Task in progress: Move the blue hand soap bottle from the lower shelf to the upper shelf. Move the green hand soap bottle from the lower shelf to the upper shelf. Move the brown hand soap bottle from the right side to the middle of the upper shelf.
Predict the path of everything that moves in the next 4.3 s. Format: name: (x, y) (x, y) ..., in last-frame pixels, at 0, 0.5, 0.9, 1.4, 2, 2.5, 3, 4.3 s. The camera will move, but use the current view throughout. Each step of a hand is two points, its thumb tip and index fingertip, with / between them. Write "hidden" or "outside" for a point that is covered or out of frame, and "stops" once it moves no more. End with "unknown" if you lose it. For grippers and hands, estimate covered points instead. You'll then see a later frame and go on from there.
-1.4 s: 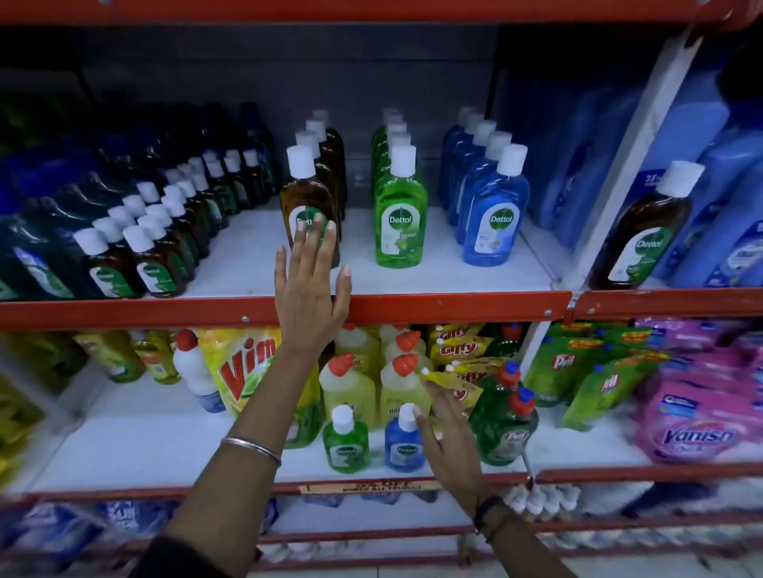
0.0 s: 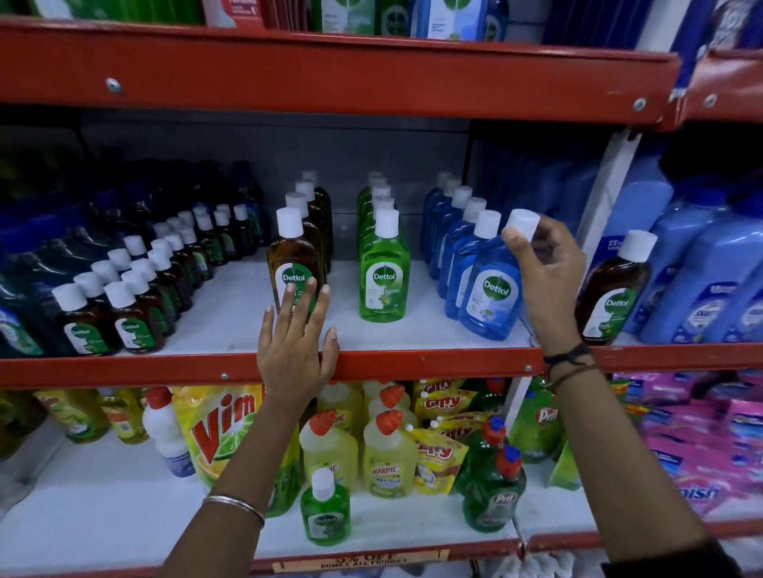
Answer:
green Dettol bottle with white cap: (324, 511) (324, 511) (324, 511) (321, 511) (368, 438) (401, 279) (385, 298) (390, 298)
brown Dettol bottle with white cap: (612, 297) (612, 297) (612, 297) (612, 297) (612, 297) (612, 297) (612, 297) (628, 269)
left hand: (329, 324)/(318, 284) (327, 322)/(318, 284) (312, 324)/(301, 282) (308, 326)/(303, 287) (307, 330)/(303, 289) (307, 328)/(304, 288) (306, 328)/(303, 289) (301, 330)/(291, 291)
right hand: (511, 227)/(517, 220) (494, 249)/(502, 241) (456, 341)/(474, 317) (308, 504)/(315, 471) (371, 386)/(379, 361) (412, 217)/(410, 216) (383, 249)/(390, 230) (586, 258)/(673, 248)

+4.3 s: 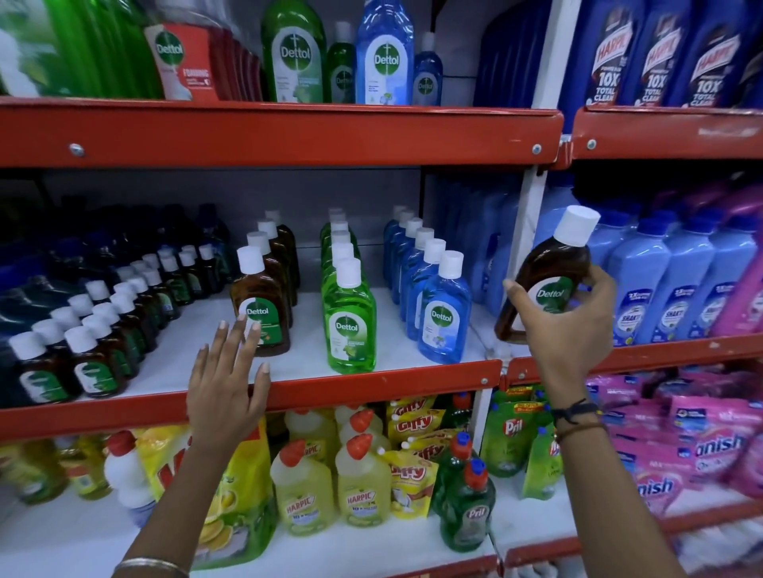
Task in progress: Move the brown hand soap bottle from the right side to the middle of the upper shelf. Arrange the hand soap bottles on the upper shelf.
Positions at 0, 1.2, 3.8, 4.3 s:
brown Dettol bottle with white cap: (546, 284) (245, 331) (256, 330) (256, 330)
left hand: (264, 362)/(253, 325) (195, 350)/(194, 317) (406, 289)/(417, 294) (408, 300)/(417, 298)
right hand: (510, 277)/(582, 264) (225, 316)/(276, 308) (489, 317)/(470, 303) (495, 301)/(462, 298)

